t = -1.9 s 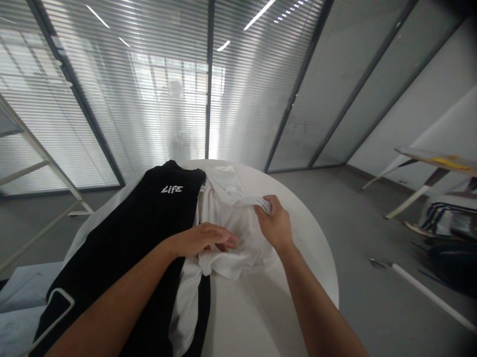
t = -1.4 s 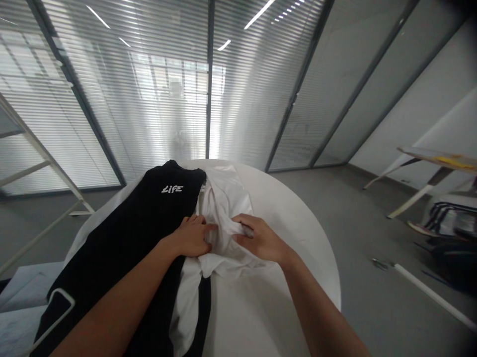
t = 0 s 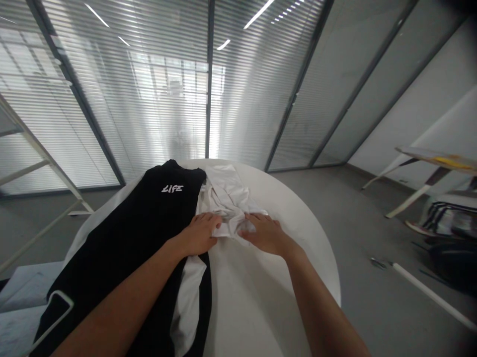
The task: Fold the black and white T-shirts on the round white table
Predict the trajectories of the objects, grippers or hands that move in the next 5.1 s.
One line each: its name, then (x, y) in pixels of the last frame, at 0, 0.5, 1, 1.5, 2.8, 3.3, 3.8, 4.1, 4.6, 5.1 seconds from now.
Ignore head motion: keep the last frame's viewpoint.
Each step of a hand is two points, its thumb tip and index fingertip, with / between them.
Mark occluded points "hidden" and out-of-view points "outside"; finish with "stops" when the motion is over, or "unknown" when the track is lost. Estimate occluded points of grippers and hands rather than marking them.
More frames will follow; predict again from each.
white T-shirt: (230, 204) (234, 213) (239, 224) (232, 235) (226, 230) (228, 232) (234, 237) (236, 242) (233, 243) (233, 245)
left hand: (216, 238)/(221, 229) (212, 236)/(219, 238) (212, 238)/(228, 239) (224, 215)/(225, 202) (218, 213)/(221, 190) (212, 218)/(218, 187) (221, 258)/(238, 255) (227, 238)/(232, 228) (212, 227)/(211, 233) (213, 231)/(210, 238)
right hand: (240, 232)/(243, 215) (261, 212)/(255, 203) (281, 197)/(268, 204) (251, 219)/(242, 193) (214, 240)/(237, 200) (257, 229)/(245, 209) (270, 251)/(256, 257) (249, 225)/(247, 228) (245, 238)/(249, 246) (247, 233)/(248, 236)

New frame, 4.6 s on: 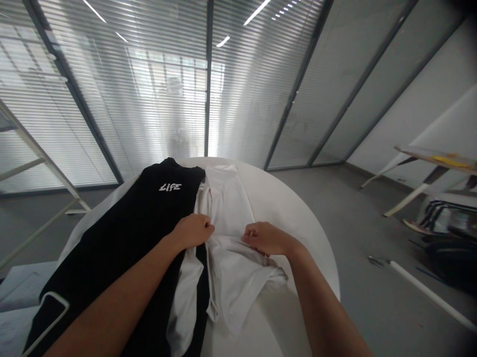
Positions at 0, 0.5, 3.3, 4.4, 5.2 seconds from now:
left hand: (210, 226)/(209, 232) (211, 229)/(208, 237) (219, 190)/(217, 189) (222, 187)/(223, 180) (221, 182)/(221, 177)
right hand: (244, 237)/(248, 244) (246, 231)/(247, 235) (241, 188)/(241, 187) (246, 188)/(246, 189) (246, 183)/(249, 179)

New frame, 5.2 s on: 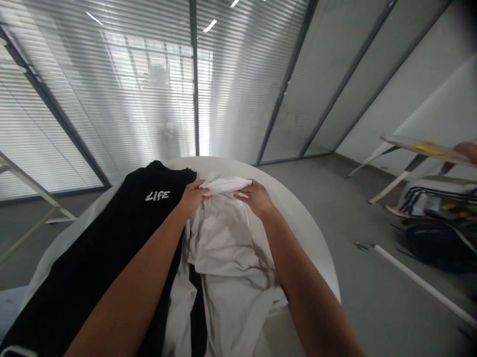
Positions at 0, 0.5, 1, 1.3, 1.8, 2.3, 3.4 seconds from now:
left hand: (213, 190)/(213, 184) (212, 192)/(209, 190) (215, 194)/(214, 191) (213, 199)/(212, 199) (206, 196)/(207, 190) (209, 205)/(210, 193) (203, 202)/(209, 184)
right hand: (241, 189)/(243, 185) (243, 195)/(249, 190) (245, 205)/(253, 205) (251, 208)/(259, 207) (241, 205)/(241, 199) (233, 220)/(226, 216) (233, 194)/(235, 200)

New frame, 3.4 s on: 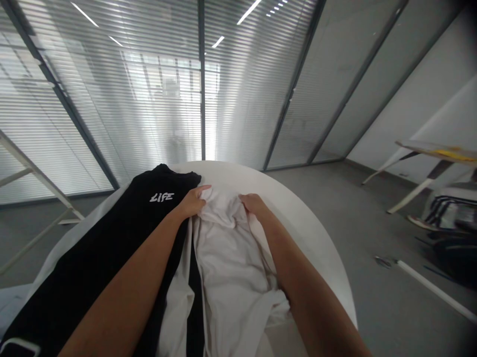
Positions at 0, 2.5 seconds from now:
left hand: (205, 204)/(212, 187) (215, 202)/(209, 201)
right hand: (237, 197)/(239, 204) (236, 200)/(238, 192)

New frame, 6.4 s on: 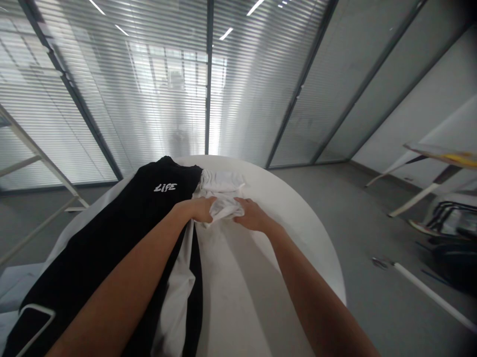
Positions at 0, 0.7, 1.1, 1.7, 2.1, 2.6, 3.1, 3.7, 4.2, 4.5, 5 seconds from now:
white T-shirt: (224, 196) (225, 202) (225, 202) (225, 202) (224, 202) (223, 203) (224, 203) (226, 204) (225, 207) stops
left hand: (211, 222)/(216, 200) (210, 211)/(210, 206) (211, 207)/(213, 204) (210, 192)/(212, 192) (207, 194)/(208, 191) (206, 203)/(210, 199) (196, 215)/(204, 217) (206, 213)/(204, 212) stops
right hand: (234, 218)/(234, 200) (249, 213)/(247, 207) (247, 208)/(249, 208) (242, 220)/(246, 205) (248, 219)/(245, 204) (236, 229)/(240, 214) (258, 233)/(251, 229) (261, 217)/(260, 217) (257, 240)/(258, 235) (260, 240)/(257, 238) (249, 217)/(253, 219)

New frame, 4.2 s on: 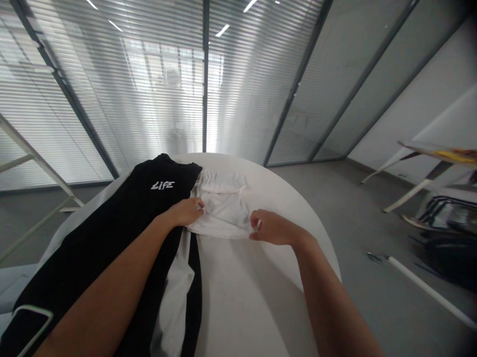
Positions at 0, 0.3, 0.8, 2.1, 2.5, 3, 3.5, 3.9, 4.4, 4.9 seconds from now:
white T-shirt: (223, 203) (223, 204) (224, 205) (233, 238) (233, 237) (230, 223) (228, 214) (222, 218) (224, 221) (230, 221)
left hand: (202, 211)/(203, 208) (204, 211)/(203, 207) (204, 209)/(202, 207) (218, 206)/(207, 207) (216, 212)/(214, 206) (211, 207)/(210, 200) (205, 195)/(207, 190) (203, 200)/(204, 196) (201, 211)/(211, 198) (219, 206)/(220, 196)
right hand: (256, 236)/(257, 230) (259, 235)/(256, 233) (247, 212)/(251, 215) (250, 200)/(249, 208) (251, 207)/(256, 193) (256, 204)/(258, 184) (266, 210)/(255, 192) (251, 204)/(249, 207) (244, 212)/(244, 203) (243, 205)/(241, 193)

